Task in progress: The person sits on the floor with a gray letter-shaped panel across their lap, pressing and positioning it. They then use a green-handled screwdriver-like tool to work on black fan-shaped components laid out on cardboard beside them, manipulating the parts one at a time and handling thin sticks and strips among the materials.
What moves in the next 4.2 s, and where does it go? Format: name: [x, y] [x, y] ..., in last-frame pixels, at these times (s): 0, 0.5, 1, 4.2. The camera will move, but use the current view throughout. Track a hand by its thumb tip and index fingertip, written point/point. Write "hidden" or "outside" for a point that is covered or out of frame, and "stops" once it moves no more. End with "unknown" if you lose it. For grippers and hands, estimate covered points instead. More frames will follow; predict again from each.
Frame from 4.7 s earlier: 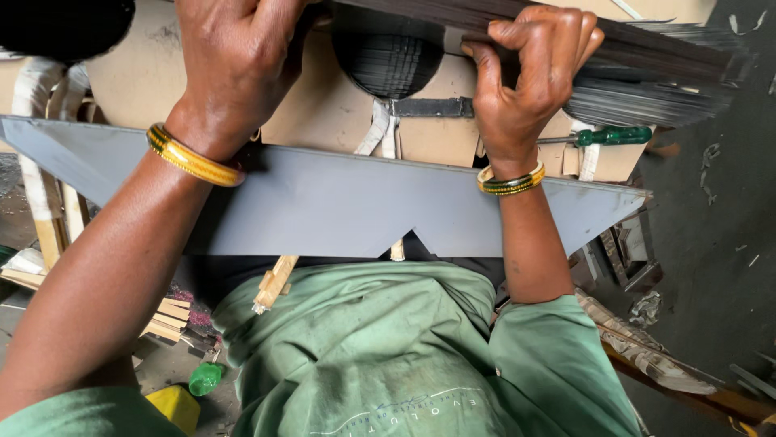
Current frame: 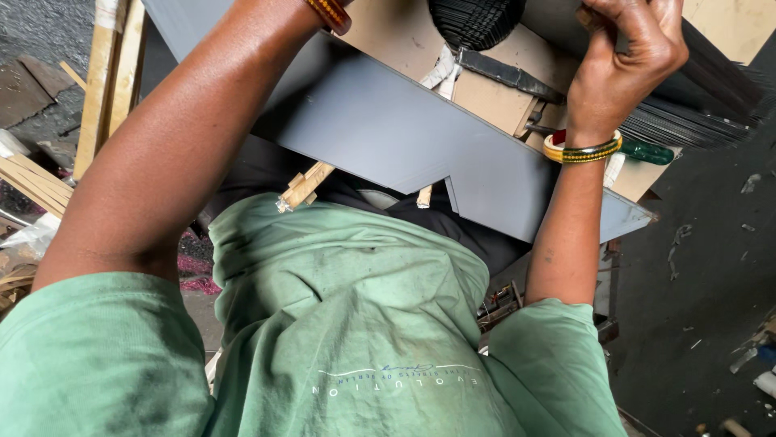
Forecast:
right hand: [599, 7]/outside [602, 13]/[601, 15] [583, 10]/outside [602, 63]/[624, 40]

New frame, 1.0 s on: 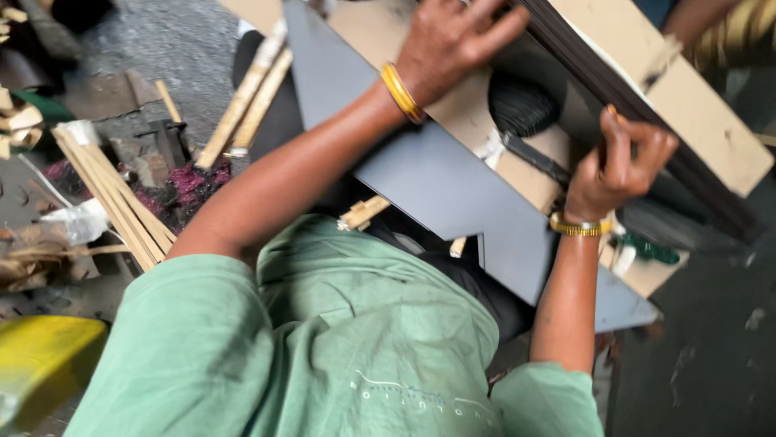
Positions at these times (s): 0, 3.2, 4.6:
green-handled screwdriver: [638, 245] [638, 245] [635, 228]
left hand: [481, 35]/[512, 18] [404, 54]/[458, 14] outside
right hand: [611, 130]/[606, 111] [624, 171]/[643, 157] [683, 245]/[699, 239]

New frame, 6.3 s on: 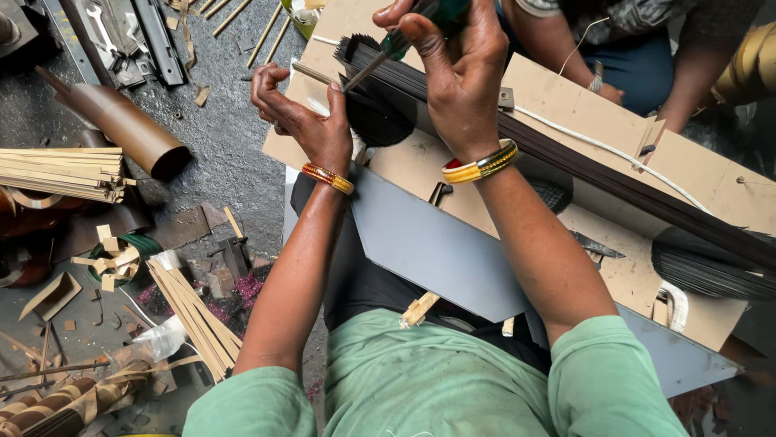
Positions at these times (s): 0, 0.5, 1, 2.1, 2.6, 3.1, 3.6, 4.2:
green-handled screwdriver: [404, 38] [395, 26] [369, 6] [338, 96] [547, 148] [697, 230] outside outside
left hand: [335, 86]/[287, 74] [336, 88]/[291, 76] [327, 61]/[270, 43] [300, 56]/[308, 65] [337, 35]/outside [741, 303]/outside outside outside
right hand: [405, 23]/[409, 5] [367, 25]/[389, 2] outside [318, 99]/[342, 84] [534, 162]/[549, 135] outside [768, 324]/outside [746, 340]/outside

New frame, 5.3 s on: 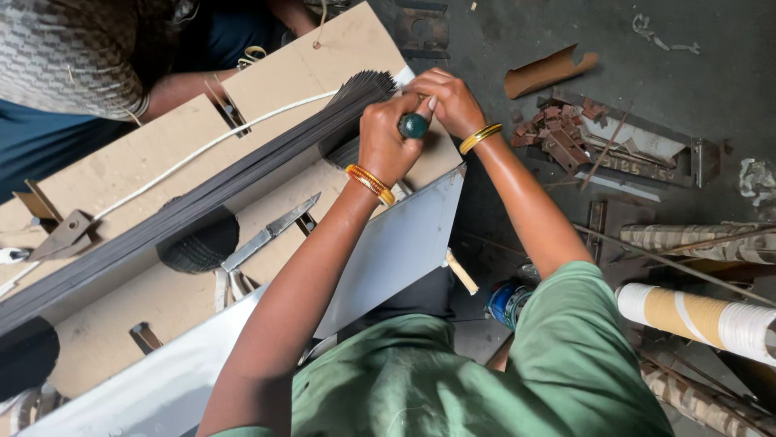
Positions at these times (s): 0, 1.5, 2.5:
green-handled screwdriver: [412, 126] [293, 234] [293, 234]
gray notched metal sheet: [333, 279] [254, 335] [234, 339]
left hand: [431, 101]/[417, 116] [361, 292]/[318, 233] [220, 373]/[219, 364]
right hand: [422, 94]/[411, 88] [506, 227]/[487, 189] [419, 292]/[424, 284]

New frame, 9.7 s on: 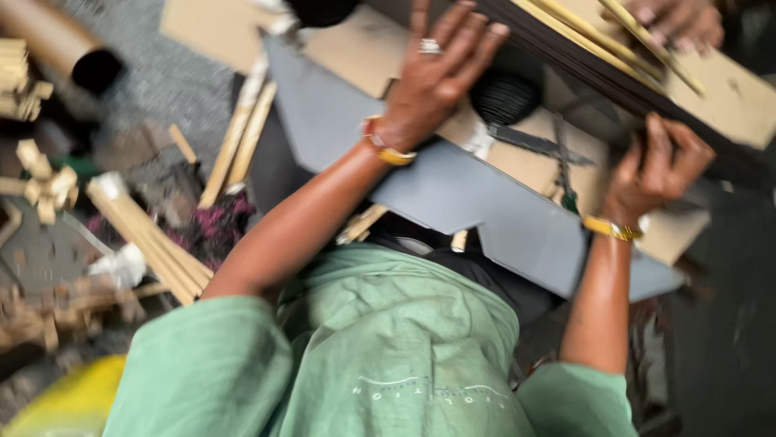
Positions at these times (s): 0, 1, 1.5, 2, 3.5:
left hand: [460, 67]/[497, 28] [440, 67]/[469, 50] [434, 49]/[447, 44] [446, 43]/[454, 40] [449, 66]/[478, 35]
right hand: [645, 133]/[648, 114] [638, 158]/[650, 148] [680, 188]/[694, 183] [707, 166]/[712, 174] [678, 174]/[696, 161]

